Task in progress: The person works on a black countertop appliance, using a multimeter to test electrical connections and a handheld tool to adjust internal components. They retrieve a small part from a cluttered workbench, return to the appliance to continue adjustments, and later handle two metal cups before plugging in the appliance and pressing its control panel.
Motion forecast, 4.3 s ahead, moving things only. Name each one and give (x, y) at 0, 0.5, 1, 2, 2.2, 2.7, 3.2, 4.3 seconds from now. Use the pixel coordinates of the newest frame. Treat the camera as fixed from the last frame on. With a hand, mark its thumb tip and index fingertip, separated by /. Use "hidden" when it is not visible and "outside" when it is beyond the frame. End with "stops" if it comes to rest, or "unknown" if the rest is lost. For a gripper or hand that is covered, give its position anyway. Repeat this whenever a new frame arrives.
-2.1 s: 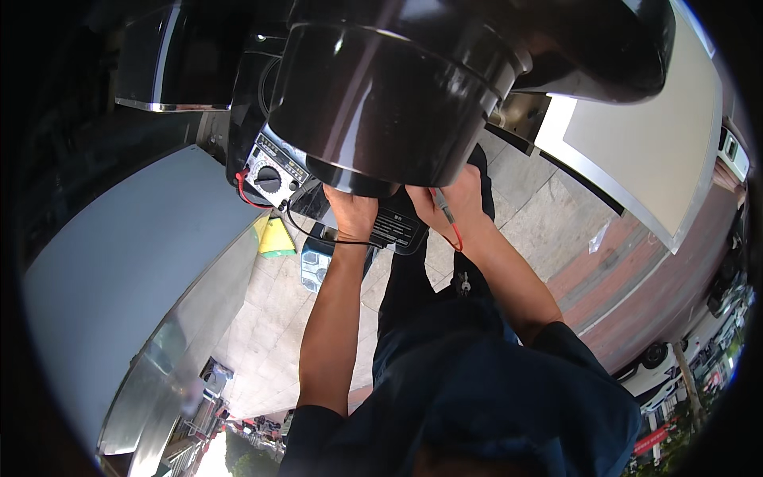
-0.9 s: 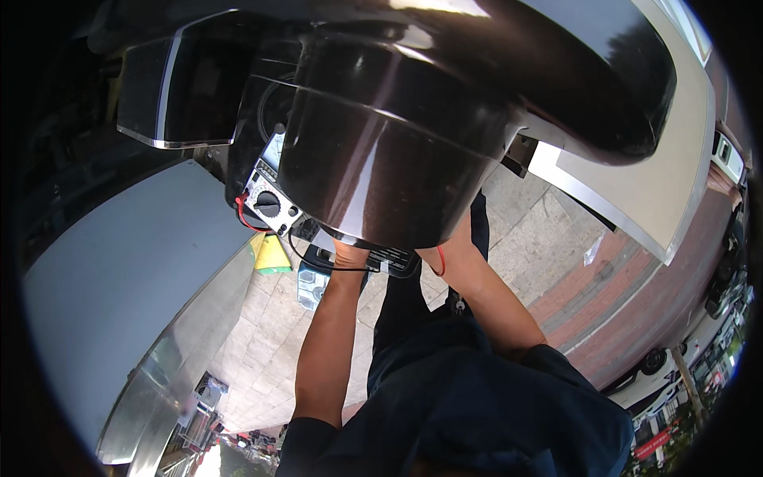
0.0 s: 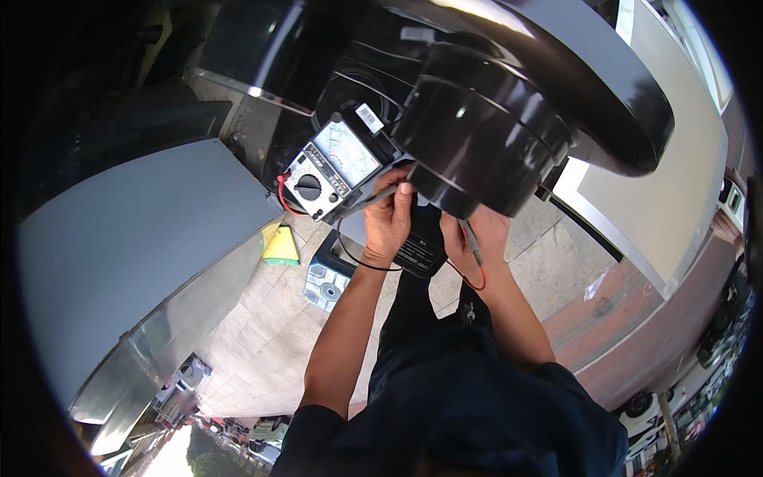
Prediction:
gray test probe with red lead: (471, 238) (356, 231) (281, 163) hidden hidden hidden hidden hidden
gray test probe with black lead: (374, 198) (307, 157) (298, 134) hidden hidden hidden hidden hidden
left hand: (411, 185)/(409, 176) (325, 168)/(320, 162) (284, 145)/(287, 141) (150, 79)/(153, 84) (131, 64)/(135, 70) (124, 1)/(126, 3) outside outside
right hand: (449, 208)/(453, 195) (357, 214)/(329, 187) (295, 174)/(297, 150) (169, 13)/(177, 7) (139, 3)/outside outside outside (125, 43)/(128, 40)

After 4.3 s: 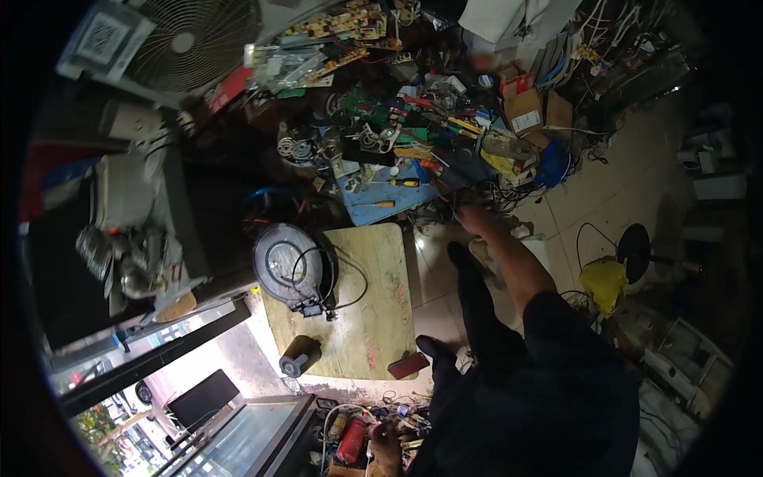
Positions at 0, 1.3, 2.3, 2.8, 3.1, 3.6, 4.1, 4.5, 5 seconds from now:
dark headlamp with blue strap: hidden (411, 68) (411, 68) (401, 94) (397, 104) (378, 193) outside outside (209, 476)
red and green flashlight: hidden (411, 109) (425, 57) hidden hidden hidden hidden hidden hidden
left hand: (389, 425)/(385, 423) (432, 399)/(426, 392) (434, 382)/(431, 381) (433, 395)/(433, 390) (445, 386)/(438, 382) (426, 392)/(419, 385) outside outside (225, 466)/(227, 458)
right hand: (453, 213)/(462, 218) (400, 121)/(412, 108) (433, 59)/(427, 57) (396, 119)/(394, 107) (407, 103)/(410, 101) (431, 145)/(426, 131) outside outside (222, 469)/(212, 464)

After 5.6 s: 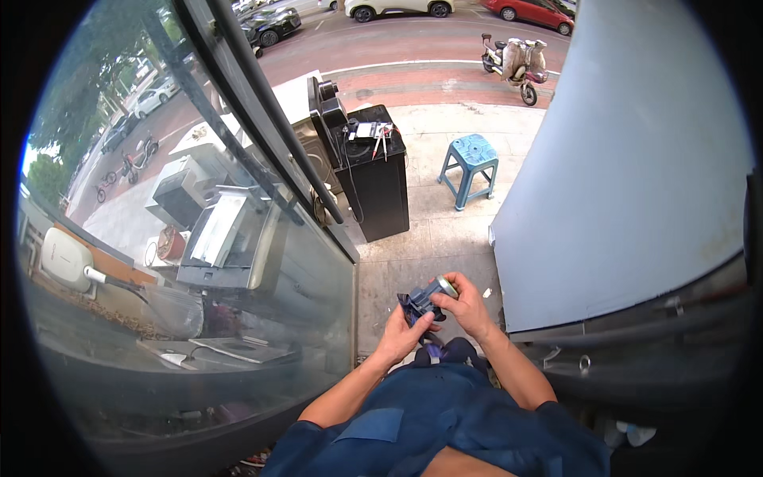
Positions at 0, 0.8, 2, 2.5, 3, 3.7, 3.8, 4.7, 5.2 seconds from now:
gray test probe with red lead: (377, 145) (377, 145) (367, 92) (359, 94) (350, 95) (353, 106) (354, 107) (351, 102) (350, 99)
dark headlamp with blue strap: (427, 302) (394, 165) (351, 117) (351, 121) hidden hidden hidden (359, 108) (358, 111)
left hand: (430, 315)/(428, 298) (399, 164)/(393, 167) (355, 114)/(352, 122) (353, 116)/(349, 125) (354, 122)/(345, 126) (352, 114)/(350, 121) (353, 110)/(349, 117) (361, 114)/(356, 118) (363, 110)/(354, 116)
right hand: (433, 295)/(436, 282) (395, 145)/(394, 145) (365, 94)/(366, 98) (360, 107)/(359, 111) (351, 110)/(349, 112) stops

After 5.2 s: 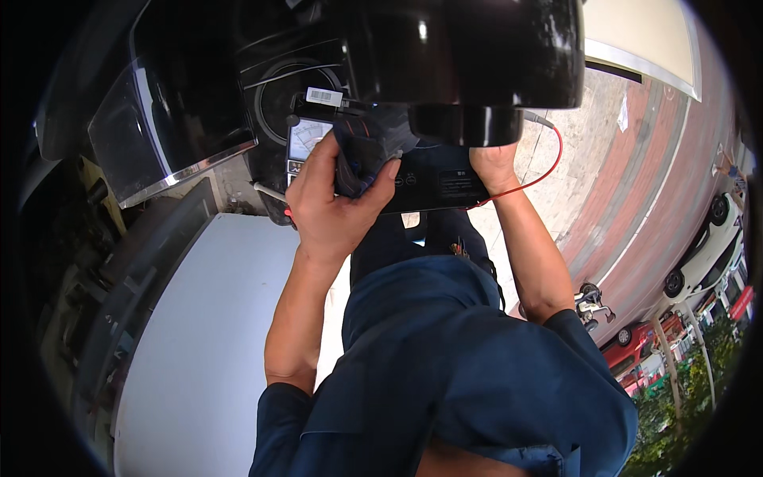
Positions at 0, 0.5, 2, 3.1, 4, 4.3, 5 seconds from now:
gray test probe with red lead: (535, 118) hidden (497, 119) hidden (544, 134) (495, 117) (485, 120)
dark headlamp with blue strap: (372, 145) (374, 152) hidden hidden (378, 191) hidden hidden
left hand: (390, 163)/(351, 127) (390, 176)/(353, 137) (331, 125)/(326, 112) (360, 113)/(340, 86) (408, 176)/(383, 141) (401, 153)/(381, 131) (384, 105)/(361, 89)
right hand: (474, 103)/(469, 94) (470, 119)/(468, 104) (465, 106)/(465, 98) (467, 105)/(465, 94) (469, 105)/(465, 95) (465, 105)/(464, 98) (458, 107)/(461, 98)

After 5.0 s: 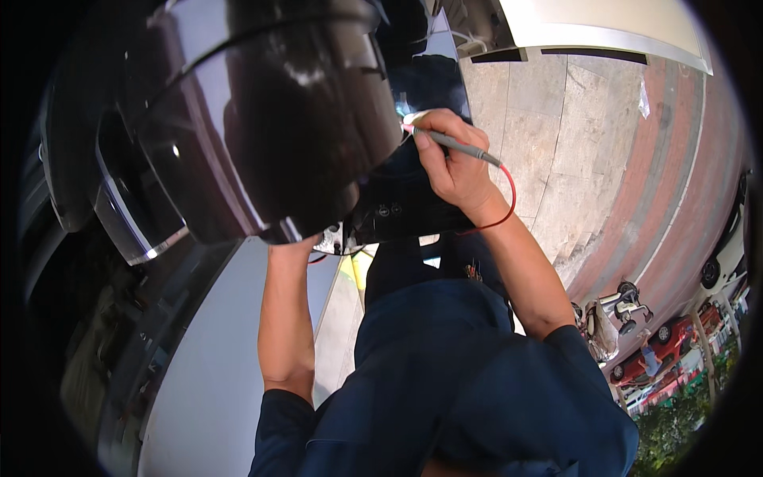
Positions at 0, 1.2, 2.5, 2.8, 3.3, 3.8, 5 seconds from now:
gray test probe with red lead: (452, 143) (433, 152) hidden hidden hidden hidden hidden
left hand: (340, 147)/(318, 135) (348, 162)/(325, 134) (331, 168)/(323, 144) (332, 166)/(326, 146) (339, 146)/(319, 112) (344, 149)/(324, 112) (338, 141)/(325, 114)
right hand: (421, 134)/(421, 124) (406, 141)/(412, 132) (401, 130)/(410, 126) (407, 136)/(410, 127) (400, 152)/(390, 119) (402, 143)/(399, 120) (398, 152)/(390, 126)

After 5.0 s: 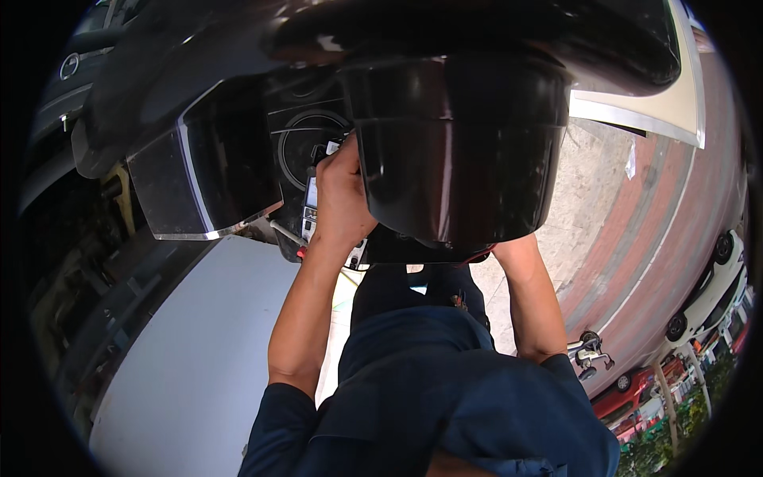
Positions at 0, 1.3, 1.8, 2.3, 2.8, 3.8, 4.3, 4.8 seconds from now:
gray test probe with red lead: hidden hidden hidden (498, 208) (495, 201) (533, 211) (513, 210) (494, 209)
dark headlamp with blue strap: hidden hidden hidden hidden hidden (371, 205) (369, 205) (394, 238)
left hand: (397, 165)/(392, 136) (405, 158)/(384, 115) (389, 180)/(385, 154) (328, 178)/(347, 160) (382, 183)/(368, 169) (386, 223)/(353, 191) (384, 225)/(348, 191) (407, 239)/(385, 206)
right hand: (454, 188)/(456, 164) (459, 185)/(455, 168) (455, 179)/(456, 167) (459, 185)/(464, 173) (470, 190)/(470, 178) (470, 192)/(470, 178) (462, 189)/(462, 177) (458, 195)/(459, 181)

